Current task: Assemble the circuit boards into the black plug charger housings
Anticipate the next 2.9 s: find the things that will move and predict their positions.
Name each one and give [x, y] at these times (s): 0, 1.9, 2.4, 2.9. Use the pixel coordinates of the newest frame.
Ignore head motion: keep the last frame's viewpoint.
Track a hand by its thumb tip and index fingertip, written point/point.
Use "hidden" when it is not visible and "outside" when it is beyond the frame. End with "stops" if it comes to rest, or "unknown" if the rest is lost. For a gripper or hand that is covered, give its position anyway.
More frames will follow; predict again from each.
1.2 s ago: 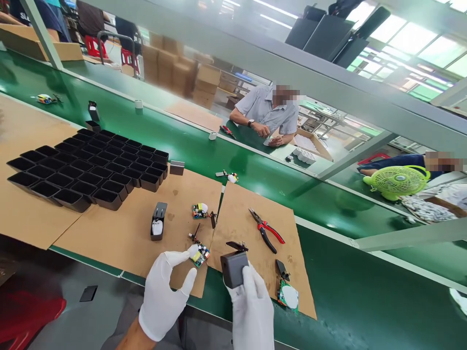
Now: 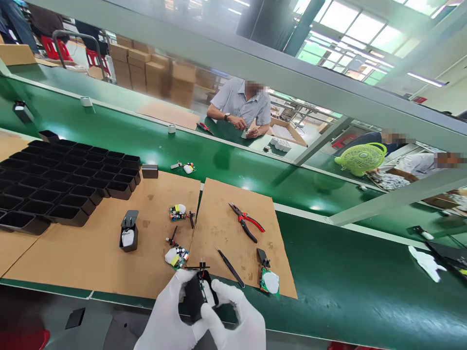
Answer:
black charger housing: [198, 295] [136, 316] [140, 319] [163, 291]
red-handled pliers: [244, 221] hidden hidden [212, 289]
green circuit board with white pad: [207, 291] [152, 306] [157, 309] hidden
left hand: [201, 306]/[199, 274] [144, 319]/[155, 281] [141, 322]/[152, 294] [168, 306]/[170, 273]

